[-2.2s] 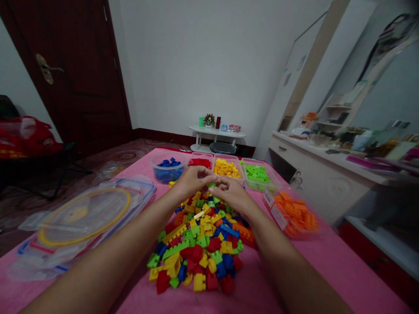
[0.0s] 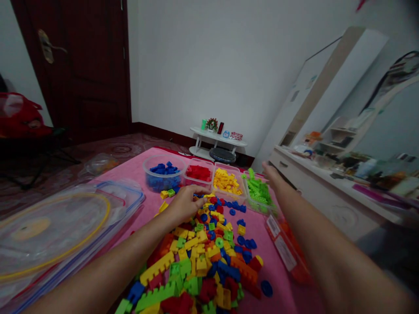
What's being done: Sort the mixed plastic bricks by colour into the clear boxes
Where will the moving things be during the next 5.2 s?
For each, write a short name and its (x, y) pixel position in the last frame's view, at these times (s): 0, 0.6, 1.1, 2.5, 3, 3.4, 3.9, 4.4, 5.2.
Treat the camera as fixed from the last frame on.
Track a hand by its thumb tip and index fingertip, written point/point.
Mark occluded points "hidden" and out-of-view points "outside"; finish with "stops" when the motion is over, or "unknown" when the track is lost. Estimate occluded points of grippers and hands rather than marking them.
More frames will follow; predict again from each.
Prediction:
small green bricks: hidden hidden hidden hidden (215, 227) (216, 219) (224, 213) (270, 194) hidden
left hand: (206, 200)/(211, 194) (207, 201)/(213, 197) (207, 201)/(213, 198) (194, 230)/(204, 227) (198, 229)/(203, 229) (204, 220)/(206, 219) (218, 207)/(224, 197) (204, 195)/(209, 192) (201, 216)/(203, 216)

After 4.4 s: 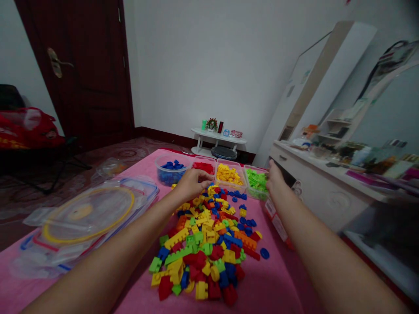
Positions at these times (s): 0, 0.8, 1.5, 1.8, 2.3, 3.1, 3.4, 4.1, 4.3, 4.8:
pile of mixed plastic bricks: (203, 242) (203, 242) (209, 248) (208, 244) stops
long orange brick: (245, 239) hidden hidden hidden hidden (217, 182) (223, 183) (219, 182) (223, 186) hidden
left hand: (209, 182)/(213, 180) (209, 200)/(210, 201) (239, 252)/(252, 255) (232, 232)/(239, 232) (208, 198)/(212, 198) (220, 187)/(222, 183) (222, 187)/(226, 178) (220, 184)/(223, 177) (226, 189)/(230, 181) (224, 190)/(229, 187)
right hand: (262, 155)/(259, 163) (215, 203)/(215, 200) (234, 183)/(235, 183) (235, 183)/(237, 182) (242, 186)/(241, 178) (234, 191)/(236, 195) (235, 174)/(224, 182) (227, 182)/(226, 190) (232, 178)/(229, 184) (278, 194)/(281, 192)

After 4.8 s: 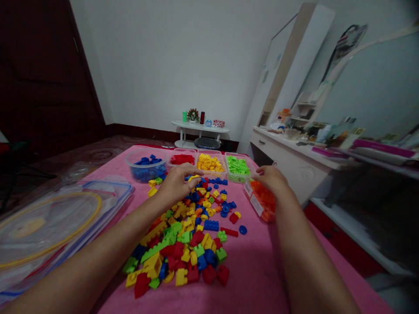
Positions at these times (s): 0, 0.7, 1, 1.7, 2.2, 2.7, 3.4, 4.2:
small orange brick: hidden hidden hidden hidden (203, 191) (201, 179) hidden hidden
left hand: (199, 178)/(205, 174) (194, 199)/(197, 197) (176, 193)/(180, 193) (187, 202)/(191, 203) (187, 188)/(187, 190) (198, 180)/(201, 174) (195, 188)/(199, 186) (188, 193)/(187, 193)
right hand: (253, 175)/(256, 173) (218, 205)/(217, 202) (202, 198)/(200, 196) (202, 201)/(198, 199) (204, 196)/(202, 194) (203, 168)/(197, 175) (244, 176)/(244, 175) (203, 185)/(200, 184)

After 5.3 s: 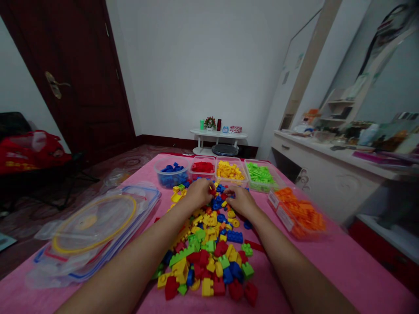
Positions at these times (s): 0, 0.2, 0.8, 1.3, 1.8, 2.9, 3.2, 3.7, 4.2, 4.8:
pile of mixed plastic bricks: (207, 241) (207, 241) (207, 241) (207, 241) (207, 241) (207, 241) (207, 241) (211, 235) (208, 216) (209, 219)
small red brick: hidden hidden hidden hidden hidden hidden hidden (218, 186) (228, 179) (216, 190)
left hand: (211, 195)/(214, 190) (216, 194)/(216, 188) (210, 177)/(214, 181) (212, 174)/(219, 185) (215, 179)/(221, 185) (186, 196)/(188, 199) (161, 223)/(167, 223) (202, 262)/(213, 259) (234, 256)/(239, 252) (220, 187)/(225, 182)
right hand: (229, 198)/(223, 193) (227, 198)/(222, 194) (230, 199)/(222, 195) (226, 187)/(222, 181) (218, 175)/(213, 171) (208, 207)/(196, 205) (210, 209)/(203, 207) (222, 189)/(217, 185) (233, 179)/(227, 176) (219, 191)/(212, 190)

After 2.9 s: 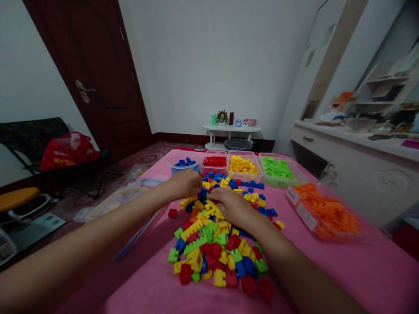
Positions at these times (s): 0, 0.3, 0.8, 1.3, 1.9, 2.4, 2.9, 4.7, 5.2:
pile of mixed plastic bricks: (217, 232) (217, 232) (222, 229) (220, 210) (221, 213) (219, 207) (215, 210) stops
small red brick: hidden hidden (230, 180) (241, 173) (228, 184) (206, 166) hidden hidden hidden
left hand: (197, 189)/(199, 192) (174, 214)/(180, 215) (213, 254)/(224, 252) (248, 252)/(253, 248) (232, 181)/(237, 176) (210, 164)/(214, 159) (213, 175)/(216, 172) (222, 172)/(221, 176) (222, 168)/(228, 177)
right hand: (220, 201)/(208, 199) (222, 203)/(215, 201) (235, 183)/(229, 179) (245, 173)/(239, 170) (231, 185)/(223, 183) (179, 245)/(175, 241) (230, 193)/(222, 194) (234, 239)/(233, 237) (245, 191)/(239, 192)

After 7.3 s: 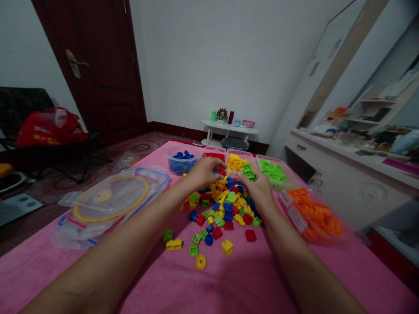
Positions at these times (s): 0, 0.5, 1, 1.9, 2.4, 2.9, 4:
long green brick: (249, 173) (244, 184) (236, 191) (243, 182) (264, 178) hidden hidden
small green brick: hidden hidden hidden (233, 161) (262, 171) hidden hidden
left hand: (224, 178)/(229, 171) (239, 176)/(242, 173) (205, 186)/(207, 183) (232, 164)/(233, 159) (226, 160)/(229, 160) (218, 164)/(220, 165) (196, 179)/(196, 179)
right hand: (237, 173)/(240, 174) (246, 165)/(240, 172) (230, 199)/(233, 195) (247, 166)/(233, 168) (265, 161)/(262, 165) (271, 153)/(272, 153) (219, 178)/(212, 181)

